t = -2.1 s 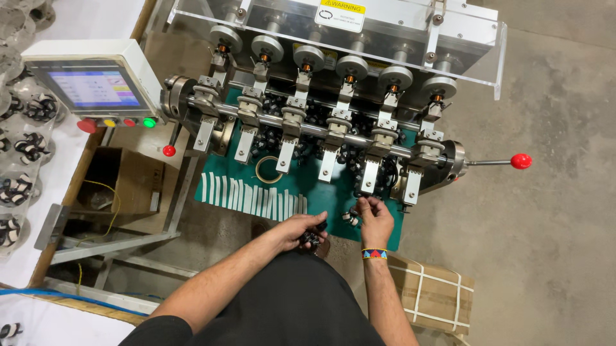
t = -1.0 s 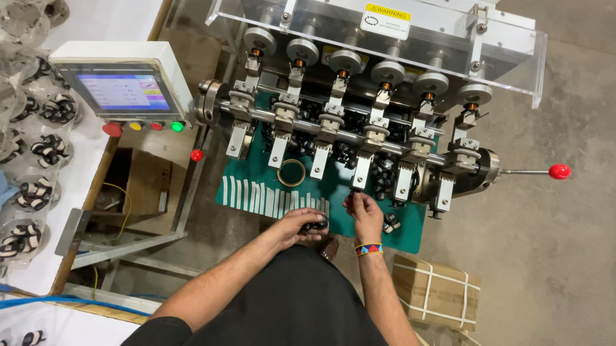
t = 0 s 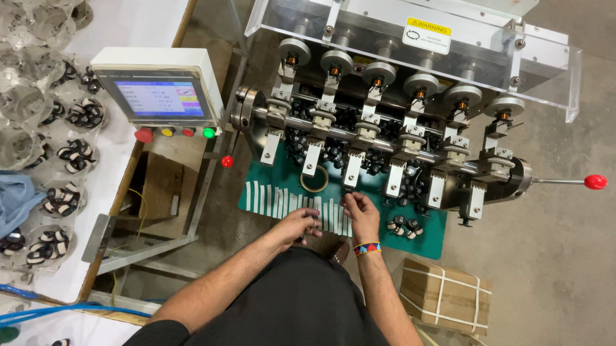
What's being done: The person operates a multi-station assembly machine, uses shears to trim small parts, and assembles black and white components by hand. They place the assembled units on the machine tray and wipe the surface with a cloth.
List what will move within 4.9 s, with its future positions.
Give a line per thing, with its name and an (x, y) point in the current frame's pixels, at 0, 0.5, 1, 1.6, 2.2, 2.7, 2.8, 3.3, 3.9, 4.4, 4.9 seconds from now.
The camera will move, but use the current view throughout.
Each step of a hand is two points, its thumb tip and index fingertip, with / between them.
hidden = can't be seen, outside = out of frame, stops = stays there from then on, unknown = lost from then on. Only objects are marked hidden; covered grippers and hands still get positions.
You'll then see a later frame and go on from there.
black plastic bobbin: hidden hidden (306, 198) (307, 180) stops
black plastic bobbin: hidden hidden (281, 221) (271, 216) (272, 195) (269, 170) stops
left hand: (314, 222)/(317, 214) (312, 213)/(316, 206) (295, 195)/(299, 200) (285, 220)/(281, 208) (286, 204)/(285, 189) (265, 210)/(264, 211) (266, 218)/(264, 218) (270, 237)/(263, 236) (246, 250)/(239, 252) (253, 265)/(244, 267) (257, 272)/(247, 275)
right hand: (350, 197)/(349, 195) (352, 196)/(349, 196) (314, 208)/(313, 204) (320, 185)/(317, 183) (294, 201)/(291, 197) (285, 173)/(283, 173) (286, 173)/(283, 173) (278, 177)/(275, 179) (382, 230)/(407, 212) (375, 225)/(390, 207) (377, 226)/(381, 208)

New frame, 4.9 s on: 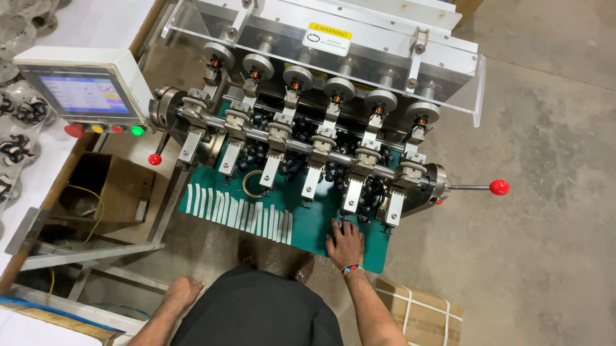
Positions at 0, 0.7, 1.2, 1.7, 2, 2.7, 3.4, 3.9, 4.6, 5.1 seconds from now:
roll of masking tape: (255, 184) (255, 184) (255, 184) (255, 184) (255, 184) (255, 184) (255, 184) (254, 181) (255, 237) (318, 274)
bunch of black-and-white taped coils: (340, 229) (340, 229) (336, 231) (336, 230) (284, 233) (212, 267) outside outside outside hidden
left hand: (207, 281)/(198, 283) (208, 266)/(198, 279) (212, 274)/(205, 282) (250, 246)/(248, 250) (280, 217)/(288, 207) (224, 235)/(241, 233) (69, 331)/(41, 339) (53, 334)/outside (270, 245)/(268, 221) (316, 246)/(314, 239)
right hand: (329, 237)/(334, 219) (330, 238)/(337, 219) (332, 238)/(335, 224) (331, 229)/(336, 219) (284, 227)/(288, 213) (211, 255)/(220, 236) (273, 245)/(270, 232) (286, 193)/(286, 184) (282, 249)/(285, 242) (318, 267)/(310, 275)

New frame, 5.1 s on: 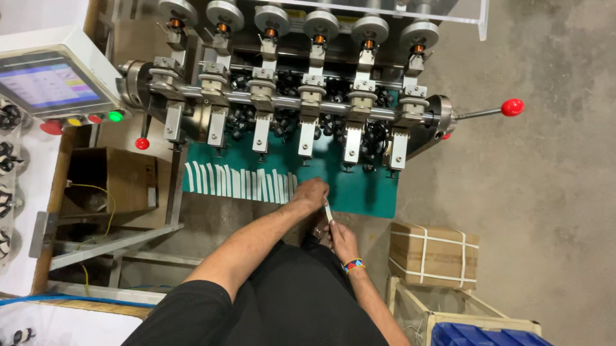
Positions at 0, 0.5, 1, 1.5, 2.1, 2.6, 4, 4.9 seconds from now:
roll of masking tape: (332, 229) (325, 233) (321, 229) (320, 231) (320, 236) (317, 233) (312, 234) (310, 233)
left hand: (327, 203)/(323, 196) (322, 190)/(324, 185) (326, 198)/(324, 183) (317, 203)/(315, 197) (321, 194)/(320, 181) (314, 222)/(311, 215) (309, 189)/(310, 189) (306, 210)/(301, 205)
right hand: (332, 222)/(325, 231) (328, 217)/(320, 229) (320, 219)/(319, 230) (324, 227)/(317, 233) (318, 212)/(313, 224) (312, 230)/(312, 230) (317, 220)/(307, 230) (308, 230)/(304, 234)

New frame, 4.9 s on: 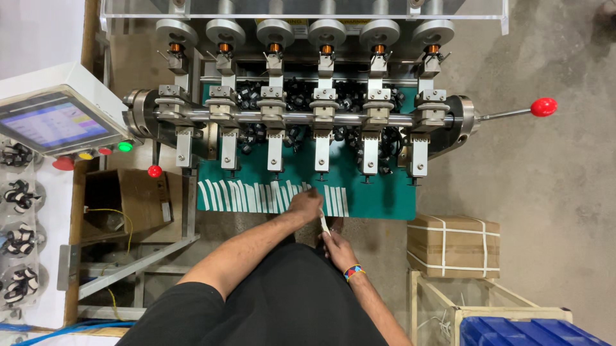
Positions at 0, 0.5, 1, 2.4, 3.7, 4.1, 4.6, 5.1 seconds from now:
roll of masking tape: (327, 237) (325, 235) (323, 238) (326, 212) (266, 155) stops
blue cloth: hidden hidden outside outside outside outside (135, 210) (200, 214)
left hand: (321, 215)/(316, 209) (322, 184)/(320, 183) (319, 236)/(315, 227) (240, 251)/(230, 249) (48, 254)/(36, 249) (28, 247)/(3, 260) (118, 215)/(122, 213) (148, 225)/(143, 209)
right hand: (325, 234)/(321, 238) (324, 217)/(319, 231) (315, 238)/(318, 237) (322, 221)/(323, 215) (306, 210)/(309, 206) (312, 212)/(315, 209) (218, 207)/(214, 202) (175, 204)/(163, 207)

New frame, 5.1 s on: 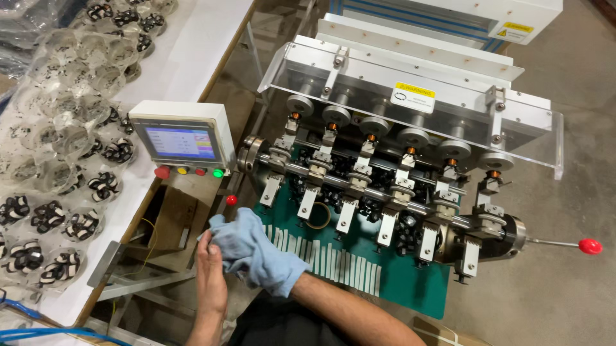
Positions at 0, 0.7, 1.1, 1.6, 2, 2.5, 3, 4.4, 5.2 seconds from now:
blue cloth: (254, 251) (257, 267) (254, 268) (238, 275) (237, 261) (258, 268) (246, 263) (10, 243) (65, 239)
left hand: (214, 246)/(207, 230) (247, 272)/(251, 249) (229, 252)/(206, 242) (215, 254)/(211, 248) (212, 248)/(219, 234) (233, 251)/(244, 248) (226, 250)/(231, 239) outside (271, 283)/(265, 288)
right hand: (242, 234)/(228, 234) (235, 255)/(239, 253) (228, 261)/(223, 257) (208, 278)/(208, 274) (218, 256)/(214, 262) (235, 256)/(237, 261) (229, 252)/(227, 252) (356, 316)/(358, 311) (351, 321)/(353, 330)

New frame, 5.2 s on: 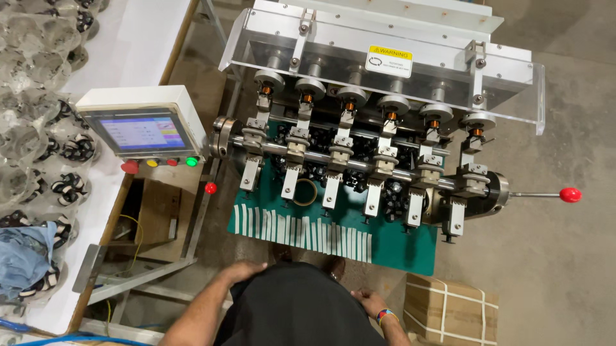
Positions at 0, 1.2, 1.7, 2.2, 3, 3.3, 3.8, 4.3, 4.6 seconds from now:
right hand: (348, 288)/(350, 295) (366, 265)/(373, 271) (359, 275)/(363, 279) (359, 276)/(361, 281) (357, 276)/(361, 279) (357, 274)/(360, 277) (357, 273)/(362, 273) (356, 274)/(360, 276) (356, 275)/(360, 278)

